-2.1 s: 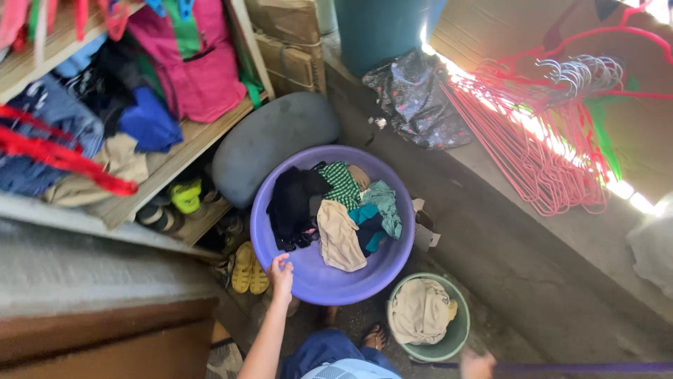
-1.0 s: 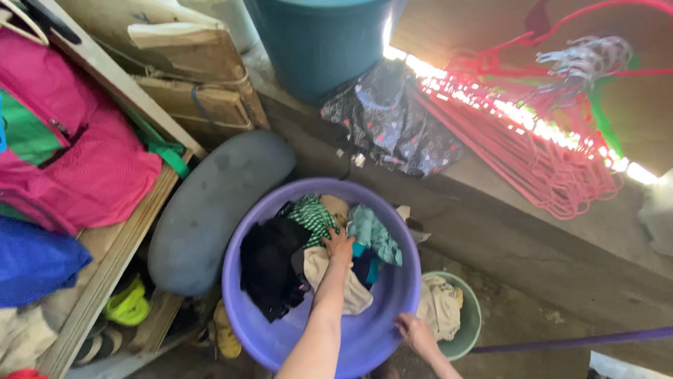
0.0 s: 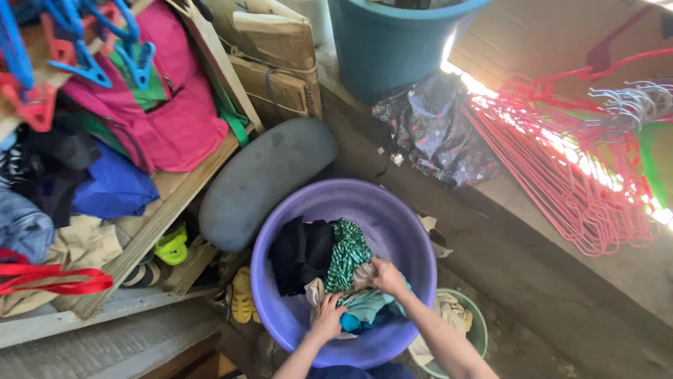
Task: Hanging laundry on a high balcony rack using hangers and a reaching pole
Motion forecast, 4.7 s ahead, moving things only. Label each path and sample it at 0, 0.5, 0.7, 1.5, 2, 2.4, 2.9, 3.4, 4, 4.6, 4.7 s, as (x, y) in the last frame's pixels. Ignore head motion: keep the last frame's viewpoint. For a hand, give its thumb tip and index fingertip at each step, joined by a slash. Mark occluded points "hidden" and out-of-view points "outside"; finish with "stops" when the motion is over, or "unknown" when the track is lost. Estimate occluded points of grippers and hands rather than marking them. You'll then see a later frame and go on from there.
tan garment: (364, 276) (368, 249) (374, 246) (371, 236) (369, 238) (345, 252) (397, 247) (389, 259) (382, 267) (413, 306) (411, 302)
pink wire hanger: hidden hidden hidden hidden hidden hidden hidden hidden (597, 151) (486, 173) (459, 172)
left hand: (342, 317)/(350, 310) (350, 234)/(358, 239) (352, 217)/(346, 202) (306, 225)/(303, 220) (296, 223)/(302, 221) (369, 214)/(376, 212) (394, 230)/(379, 227) (391, 242)/(389, 223) (378, 257)/(384, 250) (444, 291)/(447, 280) (442, 285)/(444, 273)
right hand: (369, 280)/(371, 267) (398, 273)/(399, 256) (426, 302)/(402, 258) (454, 233)/(446, 224) (454, 221)/(441, 204) (384, 238)/(393, 249) (442, 201)/(437, 204) (581, 154)/(575, 140) (576, 148)/(576, 138) (535, 165)/(531, 144) (498, 169)/(491, 154)

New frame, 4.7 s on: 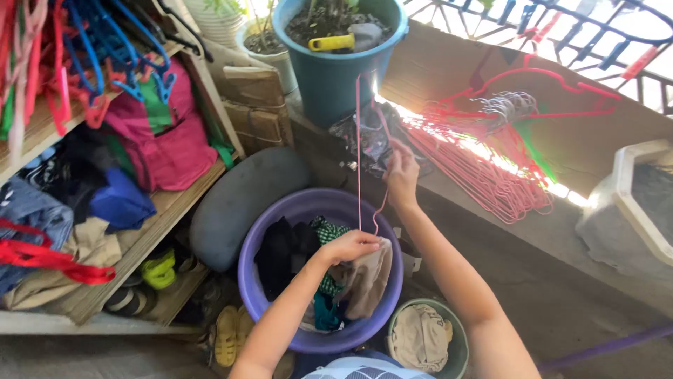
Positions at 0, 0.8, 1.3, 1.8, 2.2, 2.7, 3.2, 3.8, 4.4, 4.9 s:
tan garment: (366, 277) (391, 270) (398, 276) (384, 271) (376, 270) (345, 225) (284, 203) (275, 239) (277, 244) (274, 238)
light turquoise T-shirt: (365, 282) (365, 282) (365, 282) (365, 282) (365, 282) (365, 282) (365, 282) (365, 282) (363, 291) (355, 257)
pink wire hanger: (373, 156) (338, 216) (378, 231) (368, 221) (367, 212) (352, 160) (296, 149) (264, 225) (252, 246) (253, 236)
left hand: (380, 247)/(384, 242) (389, 262)/(390, 264) (336, 217)/(345, 222) (313, 209)/(330, 209) (338, 216)/(337, 200) (288, 173)/(289, 174) (223, 185)/(220, 182) (243, 269)/(244, 268) (240, 295)/(236, 284) (319, 265)/(323, 261)
right hand: (396, 150)/(391, 141) (352, 205)/(360, 214) (403, 227)/(410, 235) (395, 218)/(404, 228) (388, 211)/(404, 219) (411, 187)/(415, 153) (374, 150)/(381, 119) (366, 256)/(367, 246) (375, 298)/(371, 295) (358, 224)/(360, 224)

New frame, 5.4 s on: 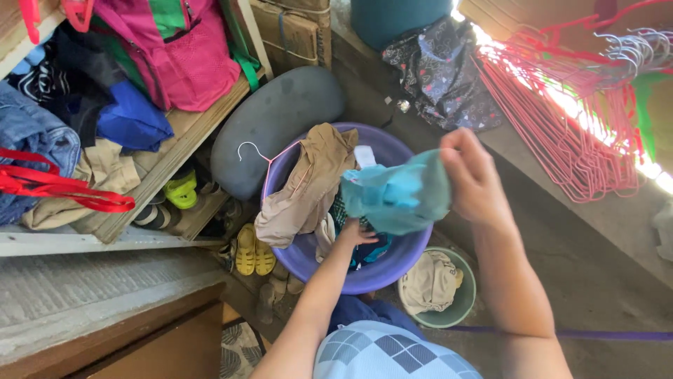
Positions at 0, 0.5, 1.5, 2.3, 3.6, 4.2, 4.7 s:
light turquoise T-shirt: (397, 193) (385, 191) (374, 184) (382, 176) (349, 183) (376, 181) (383, 183)
left hand: (355, 214)/(358, 222) (372, 184)/(379, 166) (332, 169)/(339, 176) (287, 153)/(286, 155) (308, 146)/(316, 146) (344, 141)/(339, 125) (346, 160)/(345, 167)
right hand: (443, 150)/(441, 153) (425, 215)/(426, 219) (404, 157)/(398, 142) (437, 135)/(448, 125) (390, 156)/(399, 151) (409, 131)/(418, 118) (441, 150)/(433, 117)

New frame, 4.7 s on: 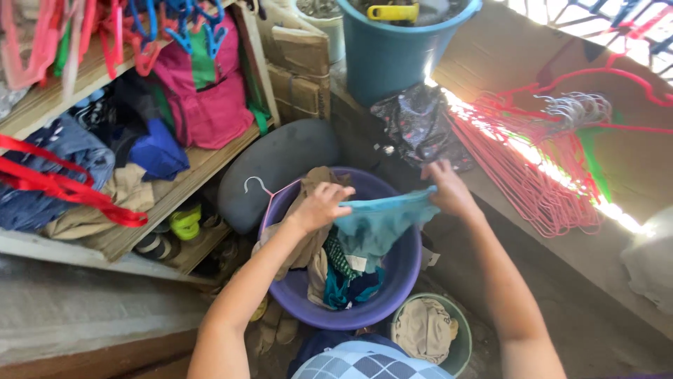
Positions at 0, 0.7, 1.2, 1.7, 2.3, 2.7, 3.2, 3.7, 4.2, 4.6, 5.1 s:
light turquoise T-shirt: (381, 223) (379, 232) (371, 223) (368, 212) (352, 219) (348, 185) (360, 206) (341, 210) (357, 232) (357, 218) (354, 219)
pink wire hanger: hidden hidden (515, 144) (435, 226) (379, 239) (367, 211) (367, 200) (344, 200) (342, 203) (350, 172) (363, 168)
left hand: (347, 204)/(346, 209) (361, 216)/(374, 201) (352, 189)/(357, 171) (346, 167)/(365, 154) (338, 187)/(363, 180) (334, 207)/(337, 209) (365, 260)/(362, 268) (365, 252)/(367, 251) (330, 228)/(327, 213) (290, 178)/(296, 167) (254, 176)/(248, 180)
right hand: (432, 198)/(423, 169) (519, 150)/(522, 135) (505, 128)/(505, 128) (449, 211)/(442, 210) (371, 210)/(371, 210) (375, 192)/(370, 186) (368, 162)/(361, 158) (343, 184)/(334, 180) (338, 190)/(330, 190) (345, 160)/(349, 163) (378, 153)/(382, 160)

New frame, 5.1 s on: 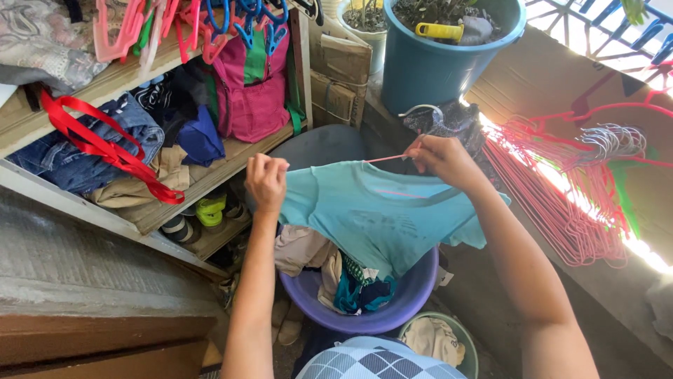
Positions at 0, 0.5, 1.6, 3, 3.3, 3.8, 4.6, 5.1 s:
light turquoise T-shirt: (379, 214) (389, 229) (397, 199) (321, 197) (317, 192) (320, 187) (340, 199) (340, 199)
green checked garment: (355, 271) (355, 271) (355, 271) (355, 271) (364, 223) (363, 225) (399, 205) (400, 210)
pink wire hanger: (394, 166) (388, 176) (393, 108) (300, 196) (296, 198) (295, 197) (311, 196) (311, 196)
left hand: (290, 163)/(283, 167) (345, 177)/(343, 178) (333, 111)/(336, 110) (285, 214)/(286, 217) (273, 221)/(273, 219) (276, 231)/(267, 216) (348, 214)/(358, 199) (334, 195)/(333, 166)
right hand: (410, 153)/(413, 160) (396, 173)/(389, 162) (479, 147)/(492, 122) (332, 273)/(323, 257) (359, 261)/(371, 247) (370, 245)/(368, 233) (412, 193)/(412, 179) (425, 190)/(427, 174)

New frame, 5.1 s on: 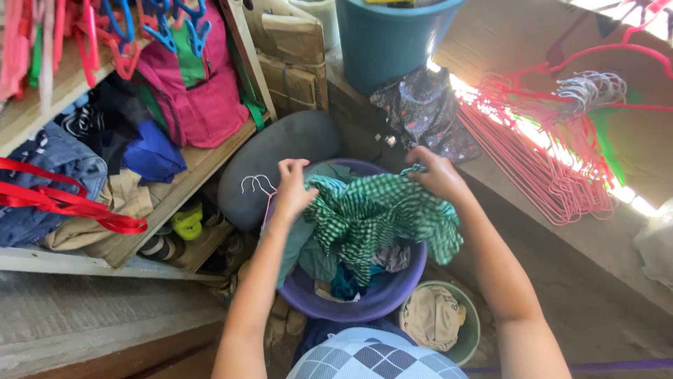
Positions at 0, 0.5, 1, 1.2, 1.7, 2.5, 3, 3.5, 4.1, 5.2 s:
green checked garment: (379, 216) (402, 215) (366, 239) (340, 260) (326, 273) (343, 214) (339, 249) (356, 234) (365, 193) (350, 224)
left hand: (315, 192)/(308, 163) (392, 216)/(401, 210) (357, 225)/(345, 228) (331, 271)/(316, 276) (317, 322)/(303, 323) (274, 278)/(260, 230) (319, 285)/(314, 283) (286, 256)/(284, 254) (353, 186)/(358, 180) (363, 184)/(358, 177)
right hand: (407, 175)/(406, 158) (435, 175)/(428, 170) (388, 251)/(406, 262) (357, 293)/(361, 294) (362, 261)/(369, 258) (414, 223)/(431, 192) (417, 279)/(421, 250) (440, 217)/(438, 210) (425, 169)/(417, 158) (536, 136)/(547, 136)

